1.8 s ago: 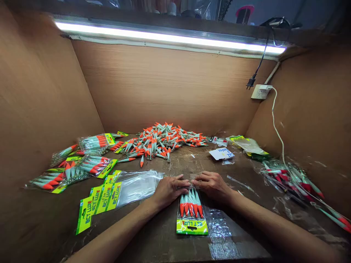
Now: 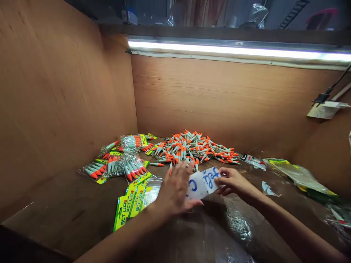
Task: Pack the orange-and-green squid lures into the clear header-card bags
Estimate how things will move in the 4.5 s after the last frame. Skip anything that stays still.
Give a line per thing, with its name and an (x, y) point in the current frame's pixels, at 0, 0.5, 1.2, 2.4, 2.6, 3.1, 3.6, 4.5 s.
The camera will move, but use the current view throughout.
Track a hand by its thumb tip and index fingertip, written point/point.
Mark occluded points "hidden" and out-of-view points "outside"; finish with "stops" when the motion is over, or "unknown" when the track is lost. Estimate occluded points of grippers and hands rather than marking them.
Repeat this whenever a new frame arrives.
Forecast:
white card sleeve with blue lettering: (202, 183) (200, 195) (203, 194) (192, 195) (192, 195) (192, 195) (195, 191) (226, 221)
orange-and-green squid lure: hidden hidden hidden (264, 205) (262, 205) (271, 217) (259, 213) (238, 231)
left hand: (199, 200)/(193, 164) (200, 211)/(198, 183) (206, 218)/(201, 189) (166, 140)/(165, 135) (183, 136)/(186, 127) (232, 176)/(238, 162) (200, 205)/(196, 184) (225, 237)/(230, 202)
right hand: (216, 179)/(216, 180) (162, 163)/(162, 157) (167, 153)/(167, 152) (270, 210)/(265, 206) (269, 208)/(263, 205) (280, 228)/(270, 207) (270, 218)/(269, 219) (266, 215)/(262, 214)

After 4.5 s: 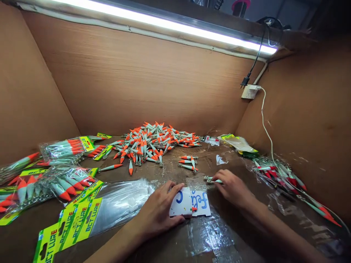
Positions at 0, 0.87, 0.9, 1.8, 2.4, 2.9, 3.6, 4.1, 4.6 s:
white card sleeve with blue lettering: (188, 202) (181, 203) (181, 203) (182, 200) (180, 200) (183, 201) (182, 200) (182, 200) (180, 197)
orange-and-green squid lure: (216, 181) hidden hidden (193, 201) (192, 202) (191, 204) (190, 203) (191, 204) (189, 200)
orange-and-green squid lure: hidden (214, 176) (214, 176) (199, 191) (191, 196) (190, 200) (189, 198) (191, 198) (188, 196)
orange-and-green squid lure: (189, 167) (189, 167) (189, 167) (189, 167) (189, 167) (189, 167) (206, 179) (207, 181) (197, 188)
left hand: (182, 220)/(186, 187) (180, 223)/(186, 186) (180, 223)/(186, 186) (181, 219)/(183, 183) (181, 222)/(183, 181) (180, 224)/(183, 181) (176, 218)/(180, 181) (177, 216)/(181, 181) (176, 215)/(180, 179)
right hand: (215, 186)/(213, 186) (192, 207)/(190, 207) (192, 208)/(190, 208) (203, 195)/(202, 194) (195, 200)/(189, 195) (199, 178)/(189, 174) (213, 173)/(207, 173) (211, 184)/(213, 186) (202, 188)/(201, 190)

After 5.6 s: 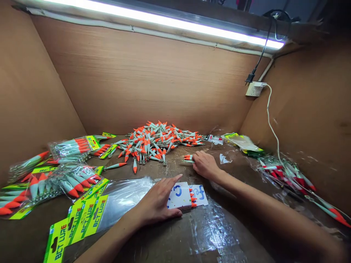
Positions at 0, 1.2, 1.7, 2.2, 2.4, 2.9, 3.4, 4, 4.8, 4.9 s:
white card sleeve with blue lettering: (185, 196) (177, 197) (197, 193) (204, 187) (209, 188) (211, 190) (208, 191) (198, 196) stops
clear bag with yellow-green header: (125, 199) (125, 199) (122, 203) (147, 211) (156, 206) (173, 193) (165, 194) (164, 198) (170, 198) (172, 197)
orange-and-green squid lure: (193, 205) hidden hidden (195, 192) (200, 197) (204, 200) (201, 201) (189, 206) (190, 203) (190, 203)
orange-and-green squid lure: (193, 200) hidden hidden (196, 188) (201, 192) (204, 195) (201, 197) (189, 201) stops
orange-and-green squid lure: (191, 195) hidden hidden (197, 185) (201, 186) (203, 190) (201, 192) (189, 195) stops
orange-and-green squid lure: (191, 191) hidden hidden (197, 181) (201, 182) (204, 186) (200, 187) (189, 191) stops
orange-and-green squid lure: (189, 162) hidden hidden (199, 181) (204, 180) (207, 182) (199, 183) (188, 189) (195, 186) (195, 186)
left hand: (180, 215)/(183, 176) (166, 203)/(169, 177) (129, 177)/(126, 182) (169, 173)/(164, 175) (182, 187)/(178, 183) (177, 201)/(177, 182) (178, 204)/(181, 190) (184, 213)/(181, 191) (186, 183)/(189, 184) (184, 181)/(186, 184)
right hand: (195, 164)/(195, 163) (179, 203)/(173, 175) (211, 204)/(201, 210) (217, 200)/(210, 179) (226, 201)/(217, 179) (229, 202)/(216, 182) (228, 203)/(213, 183) (214, 208)/(203, 188) (214, 206)/(203, 180) (214, 206)/(203, 179)

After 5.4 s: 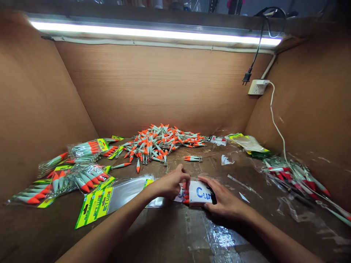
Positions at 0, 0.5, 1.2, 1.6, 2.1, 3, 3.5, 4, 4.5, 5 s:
white card sleeve with blue lettering: (197, 193) (197, 192) (194, 192) (193, 190) (166, 152) (131, 131) (139, 142) (147, 152) (159, 166) (175, 154)
clear bag with yellow-green header: (163, 196) (164, 192) (171, 192) (165, 192) (163, 182) (151, 151) (151, 165) (151, 180) (162, 203) (164, 198)
left hand: (180, 189)/(188, 189) (185, 197)/(191, 175) (174, 210)/(178, 181) (184, 215)/(183, 175) (176, 172)/(175, 155) (151, 152)/(153, 131) unknown
right hand: (210, 206)/(199, 178) (209, 205)/(200, 178) (203, 206)/(194, 192) (198, 208)/(191, 193) (196, 162)/(197, 133) (203, 179)/(197, 165) (203, 183)/(196, 170) (201, 183)/(194, 173) (155, 163)/(150, 139) (170, 149)/(171, 141)

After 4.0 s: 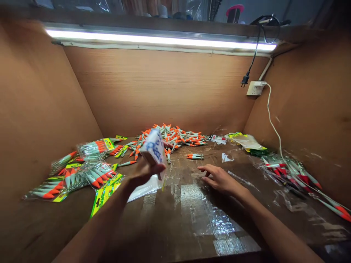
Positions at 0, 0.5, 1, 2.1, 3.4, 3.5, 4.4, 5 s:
white card sleeve with blue lettering: (154, 150) (165, 164) (179, 152) (215, 150) stops
clear bag with yellow-green header: (161, 173) (170, 194) (171, 191) (182, 189) (179, 200) stops
left hand: (159, 167)/(167, 148) (156, 169)/(175, 160) (157, 165)/(177, 157) (182, 180)/(183, 178) (180, 188)/(177, 180) (180, 188)/(177, 180) (181, 187)/(178, 177) (181, 188)/(178, 177)
right hand: (204, 179)/(198, 170) (164, 159)/(158, 138) (177, 146)/(177, 139) (195, 166)/(189, 156) (187, 175)/(183, 175) (187, 175)/(184, 175) (186, 178)/(181, 176) (182, 177)/(179, 172)

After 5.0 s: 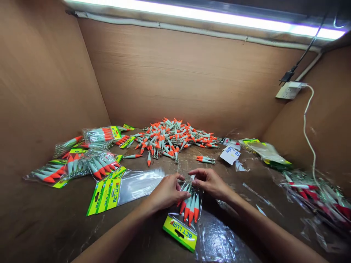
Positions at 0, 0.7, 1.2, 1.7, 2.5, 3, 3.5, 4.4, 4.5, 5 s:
clear bag with yellow-green header: (187, 210) (189, 189) (188, 188) (189, 183) (197, 191) (199, 193) (198, 192) (198, 196) (199, 197) (199, 202)
left hand: (191, 195)/(186, 180) (193, 177)/(190, 175) (194, 178)/(189, 179) (190, 173)/(191, 172) (197, 180)/(192, 181) (198, 186)/(193, 184) (198, 183)/(193, 183) (200, 187)/(196, 186) (200, 188)/(198, 187) (201, 191)/(197, 190)
right hand: (192, 182)/(188, 175) (194, 179)/(190, 177) (195, 178)/(194, 184) (194, 181)/(191, 176) (206, 166)/(204, 166) (204, 168)/(204, 169) (203, 169)/(203, 171) (206, 177)/(202, 178) (208, 178)/(204, 179) (208, 180)/(205, 183)

